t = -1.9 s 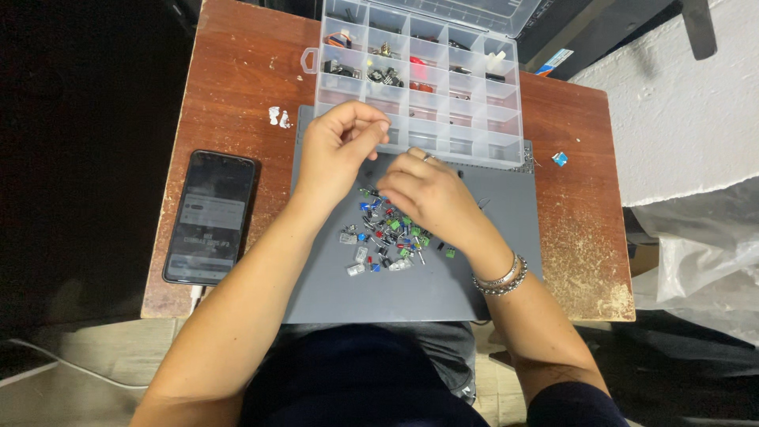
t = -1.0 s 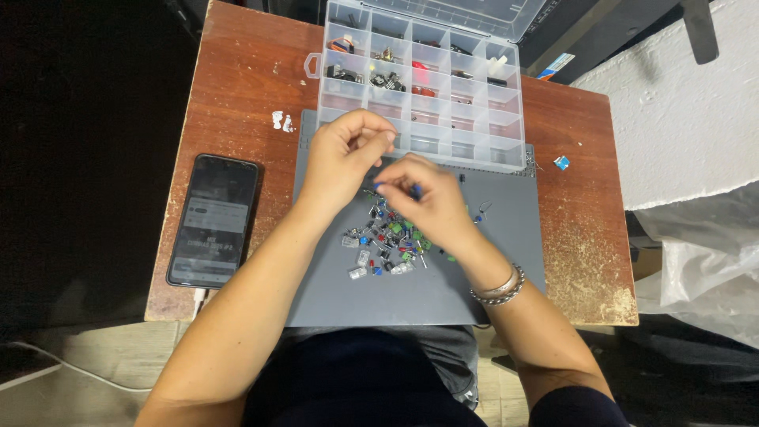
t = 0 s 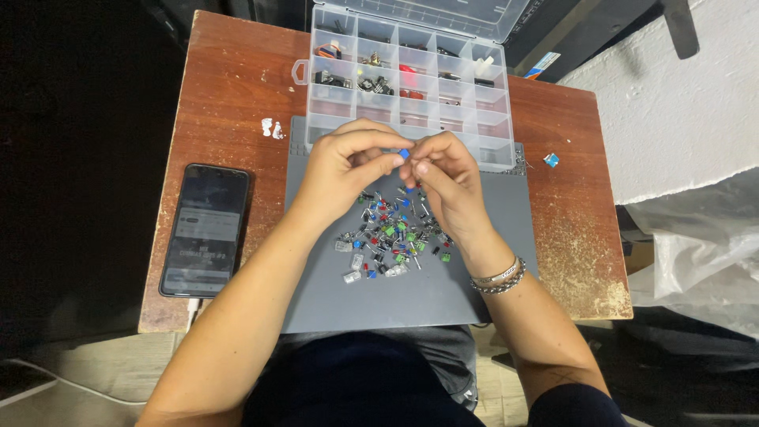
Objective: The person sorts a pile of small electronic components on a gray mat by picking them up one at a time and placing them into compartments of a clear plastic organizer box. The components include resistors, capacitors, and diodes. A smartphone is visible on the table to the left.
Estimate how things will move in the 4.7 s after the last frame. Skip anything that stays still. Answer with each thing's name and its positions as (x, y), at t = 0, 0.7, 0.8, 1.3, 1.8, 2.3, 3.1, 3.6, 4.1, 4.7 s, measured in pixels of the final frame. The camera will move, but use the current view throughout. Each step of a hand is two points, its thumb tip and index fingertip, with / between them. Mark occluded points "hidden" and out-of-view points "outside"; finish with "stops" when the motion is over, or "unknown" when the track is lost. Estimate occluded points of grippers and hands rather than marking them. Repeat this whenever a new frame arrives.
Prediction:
small blue component: (404, 154) (482, 94) (468, 93) hidden hidden hidden hidden hidden hidden hidden
left hand: (402, 159)/(409, 143) (378, 136)/(388, 130) (377, 136)/(387, 133) (361, 121)/(373, 119) (352, 113)/(366, 116) (349, 112)/(362, 118) (352, 114)/(364, 121) (352, 114)/(364, 121) (354, 118)/(367, 119) (366, 125)/(376, 125)
right hand: (416, 163)/(417, 157) (478, 115)/(478, 101) (471, 122)/(467, 102) (413, 153)/(405, 147) (366, 199)/(368, 202) (391, 180)/(393, 178) (344, 231)/(356, 234) (345, 229)/(333, 227) (349, 219)/(343, 223) (447, 137)/(447, 131)

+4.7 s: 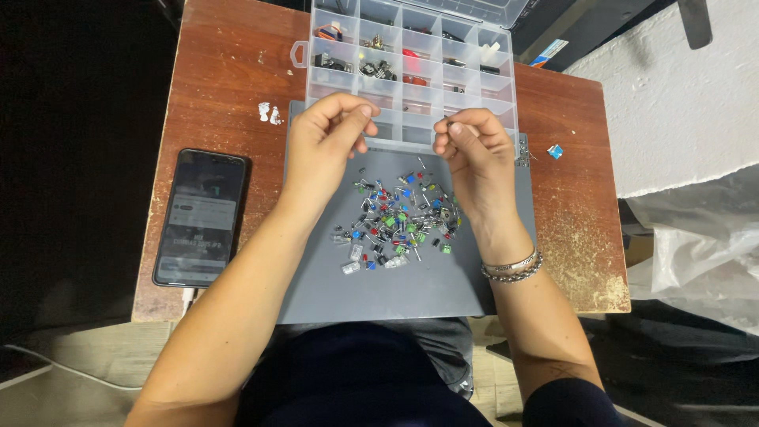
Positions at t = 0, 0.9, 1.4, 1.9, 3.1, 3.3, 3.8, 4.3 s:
tiny black component: (447, 120) (475, 88) hidden hidden hidden hidden hidden hidden
tiny black component: hidden hidden hidden hidden (413, 175) (418, 170) (455, 112) (477, 88)
right hand: (452, 126)/(452, 119) (484, 91)/(483, 93) (487, 91)/(483, 91) (353, 191)/(354, 196) (410, 176)/(409, 170) (416, 171)/(414, 167) (457, 106)/(463, 104) (479, 93)/(480, 83)

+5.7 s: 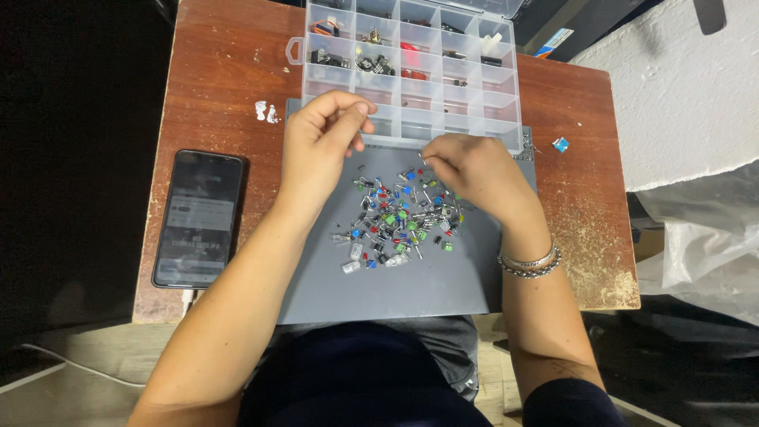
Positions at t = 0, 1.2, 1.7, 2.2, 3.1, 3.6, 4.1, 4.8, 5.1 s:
small green terminal block: (460, 196) (460, 196) (460, 196) (460, 196) (460, 196) (458, 193) (438, 187) (419, 152) (413, 149)
left hand: (363, 108)/(374, 108) (311, 79)/(332, 156) (312, 80)/(337, 146) (309, 76)/(337, 143) (310, 78)/(338, 144) (319, 81)/(342, 146) (390, 120)/(391, 160) (405, 156)/(411, 151) (407, 162)/(411, 148)
right hand: (432, 157)/(429, 161) (510, 114)/(502, 168) (508, 110)/(501, 166) (506, 111)/(499, 167) (542, 109)/(523, 151) (467, 199)/(471, 194) (443, 193)/(439, 185) (420, 154)/(415, 123) (416, 151)/(414, 124)

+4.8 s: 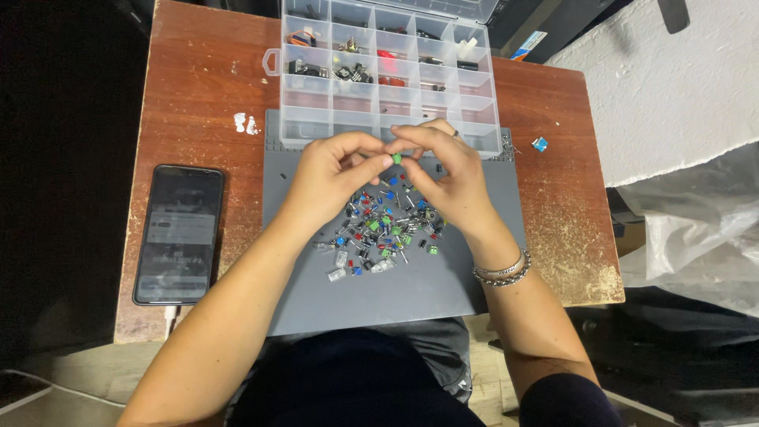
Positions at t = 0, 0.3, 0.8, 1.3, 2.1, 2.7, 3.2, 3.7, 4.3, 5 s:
small green terminal block: (397, 158) (391, 155) (390, 158) (387, 154) (517, 86) (493, 88) (470, 91) stops
small blue component: (393, 181) (393, 181) (393, 181) (393, 181) (393, 181) (393, 181) (393, 181) (391, 181) (390, 178) (391, 155)
left hand: (385, 162)/(390, 156) (386, 167)/(390, 154) (386, 167)/(389, 158) (383, 162)/(384, 152) (370, 144)/(376, 142) (369, 142)/(372, 148) (365, 142)/(372, 139) (367, 143)/(371, 142) (368, 145)/(373, 142) (385, 163)/(391, 149)
right hand: (398, 159)/(391, 129) (394, 157)/(389, 131) (389, 158)/(383, 153) (383, 160)/(382, 149) (518, 88)/(525, 85) (503, 102)/(489, 86) (465, 112)/(458, 112) (399, 181)/(399, 181) (395, 176)/(396, 179) (395, 155)/(393, 161)

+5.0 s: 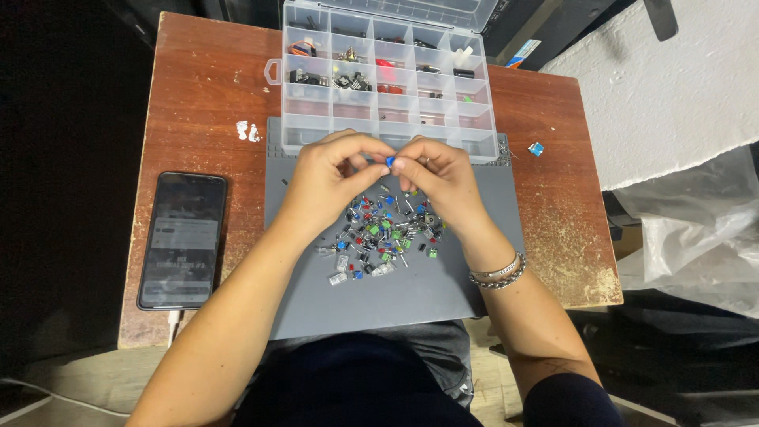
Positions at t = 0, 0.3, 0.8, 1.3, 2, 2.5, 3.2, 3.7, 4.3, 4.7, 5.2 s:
small blue component: (390, 161) (390, 159) (392, 163) (393, 167) (390, 168) (389, 162) (488, 98) hidden hidden hidden hidden
small light blue component: (390, 200) (390, 200) (390, 200) (390, 200) (390, 200) (390, 200) (390, 200) (390, 200) (390, 200) (387, 180) (392, 170)
left hand: (384, 169)/(391, 155) (382, 168)/(389, 155) (385, 167)/(391, 165) (385, 168)/(389, 169) (385, 172)/(383, 174) (383, 163)/(382, 168) (384, 169)/(384, 173) (382, 169)/(383, 172) (376, 157)/(374, 164) (377, 168)/(379, 167) (386, 176)/(390, 166)
right hand: (394, 161)/(393, 167) (400, 156)/(394, 172) (393, 165)/(391, 177) (398, 159)/(393, 165) (399, 163)/(395, 167) (392, 163)/(388, 161) (493, 99)/(496, 95) (491, 105)/(486, 99) (395, 206)/(400, 199) (396, 183)/(394, 182) (401, 166)/(393, 171)

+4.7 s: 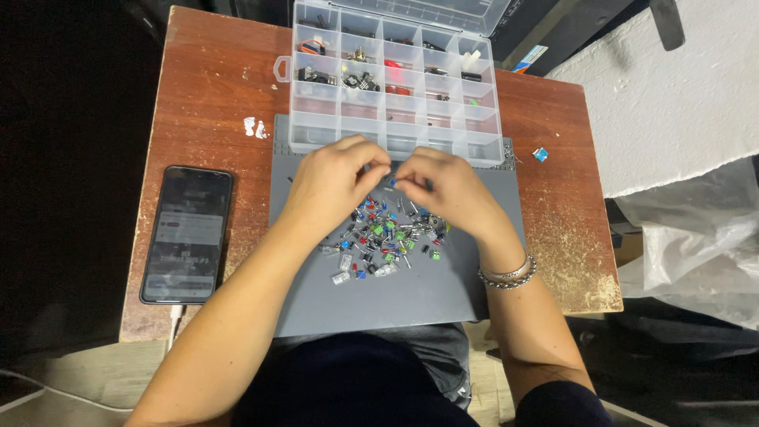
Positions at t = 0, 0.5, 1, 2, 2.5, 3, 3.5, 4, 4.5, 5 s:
small light blue component: (393, 180) (398, 170) (399, 164) (401, 169) (401, 167) (399, 166) (396, 161) (477, 109) (491, 104) hidden
left hand: (382, 168)/(385, 167) (391, 176)/(396, 166) (390, 162)/(404, 156) (393, 167)/(404, 168) (395, 165)/(404, 164) (395, 165)/(404, 163) (391, 166)/(394, 158) (390, 163)/(397, 160) (384, 157)/(392, 157) (380, 153)/(386, 153)
right hand: (401, 184)/(398, 183) (406, 167)/(398, 171) (406, 169)/(399, 167) (409, 162)/(403, 172) (410, 162)/(404, 175) (405, 161)/(401, 171) (400, 166)/(396, 163) (482, 110)/(484, 106) (494, 108)/(497, 101) (499, 111)/(498, 101)

